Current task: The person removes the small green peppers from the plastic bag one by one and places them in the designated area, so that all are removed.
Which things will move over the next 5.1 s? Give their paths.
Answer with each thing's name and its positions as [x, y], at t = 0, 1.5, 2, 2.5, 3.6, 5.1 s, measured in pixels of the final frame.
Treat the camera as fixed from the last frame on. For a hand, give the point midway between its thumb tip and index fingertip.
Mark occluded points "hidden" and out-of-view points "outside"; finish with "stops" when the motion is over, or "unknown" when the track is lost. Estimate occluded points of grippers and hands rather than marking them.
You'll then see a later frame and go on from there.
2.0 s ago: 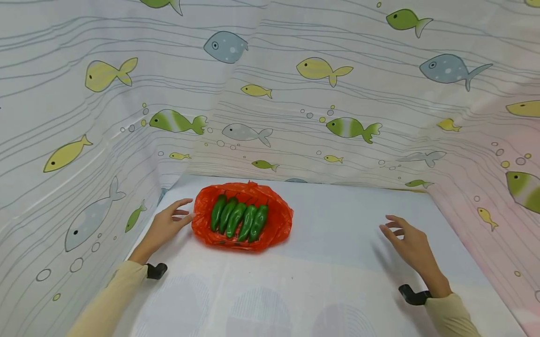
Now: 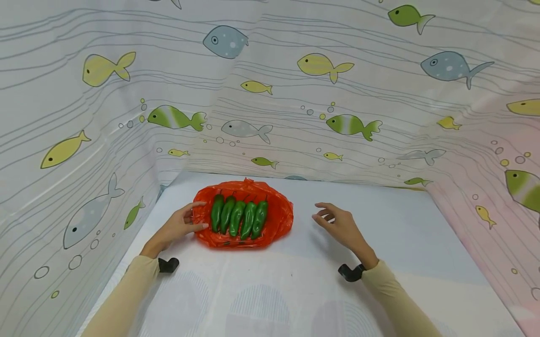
right hand: [309, 213] [266, 208] [260, 208] [257, 208] [251, 208] [257, 208]

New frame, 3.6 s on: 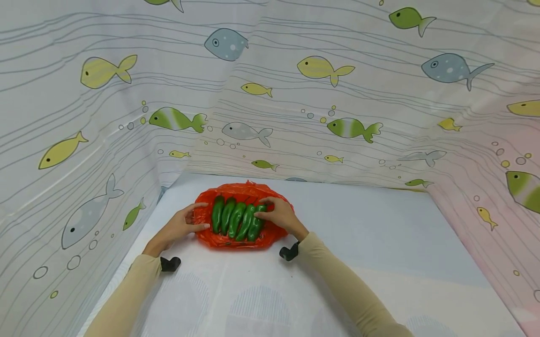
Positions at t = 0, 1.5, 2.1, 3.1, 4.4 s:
small green pepper: [257, 223] [264, 224] [271, 226] [289, 222] [314, 218]
right hand: [252, 209] [257, 210] [262, 212] [281, 206] [308, 203]

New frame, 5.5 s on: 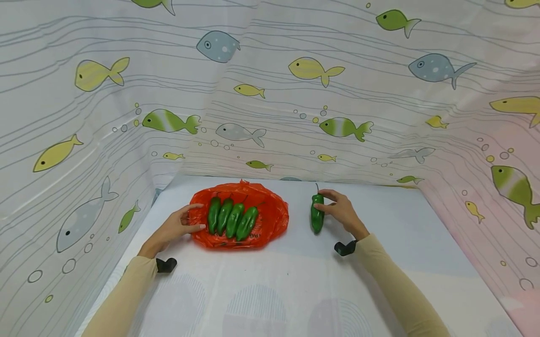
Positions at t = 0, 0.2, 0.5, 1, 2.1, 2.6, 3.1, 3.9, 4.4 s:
right hand: [312, 199] [312, 199] [312, 198] [313, 198] [316, 197] [315, 193] [303, 194] [282, 200] [265, 207]

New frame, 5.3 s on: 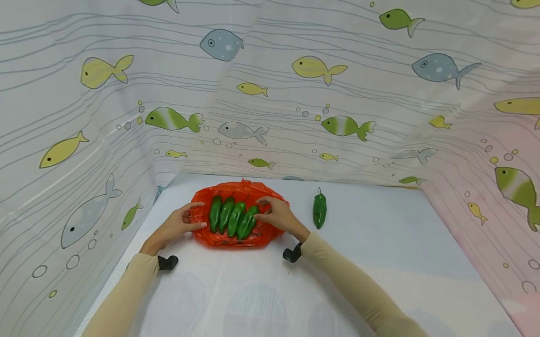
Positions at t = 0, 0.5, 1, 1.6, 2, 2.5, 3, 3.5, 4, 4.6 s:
small green pepper: [248, 222] [248, 222] [248, 222] [248, 222] [248, 221] [252, 222] [258, 223] [268, 220] [281, 216] [293, 212]
right hand: [250, 211] [248, 211] [244, 210] [242, 211] [242, 209] [244, 209] [250, 209] [259, 206] [273, 203] [285, 199]

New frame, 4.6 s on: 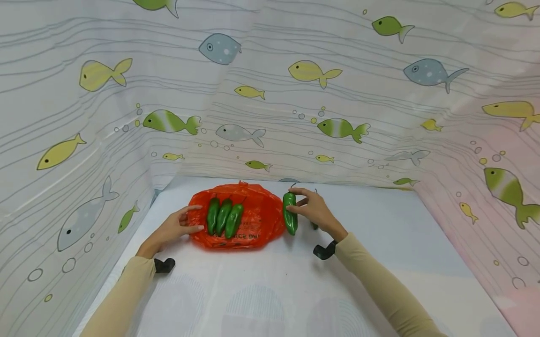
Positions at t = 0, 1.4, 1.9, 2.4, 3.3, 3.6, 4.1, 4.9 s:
small green pepper: [290, 213] [325, 212] [333, 213] [340, 213] [336, 214] [334, 213] stops
right hand: [283, 200] [318, 200] [328, 201] stops

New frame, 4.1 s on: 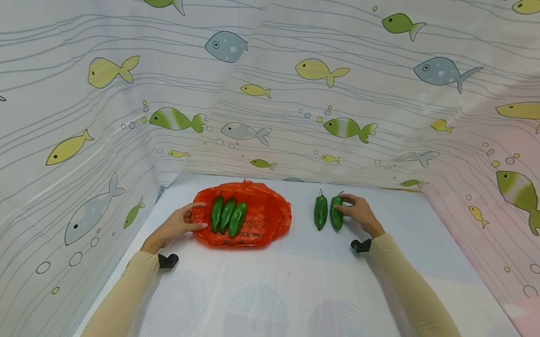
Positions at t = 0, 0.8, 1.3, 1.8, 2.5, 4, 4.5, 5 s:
right hand: [333, 202] [336, 199] [333, 194] [318, 194] [288, 195] [242, 208] [237, 208] [233, 210]

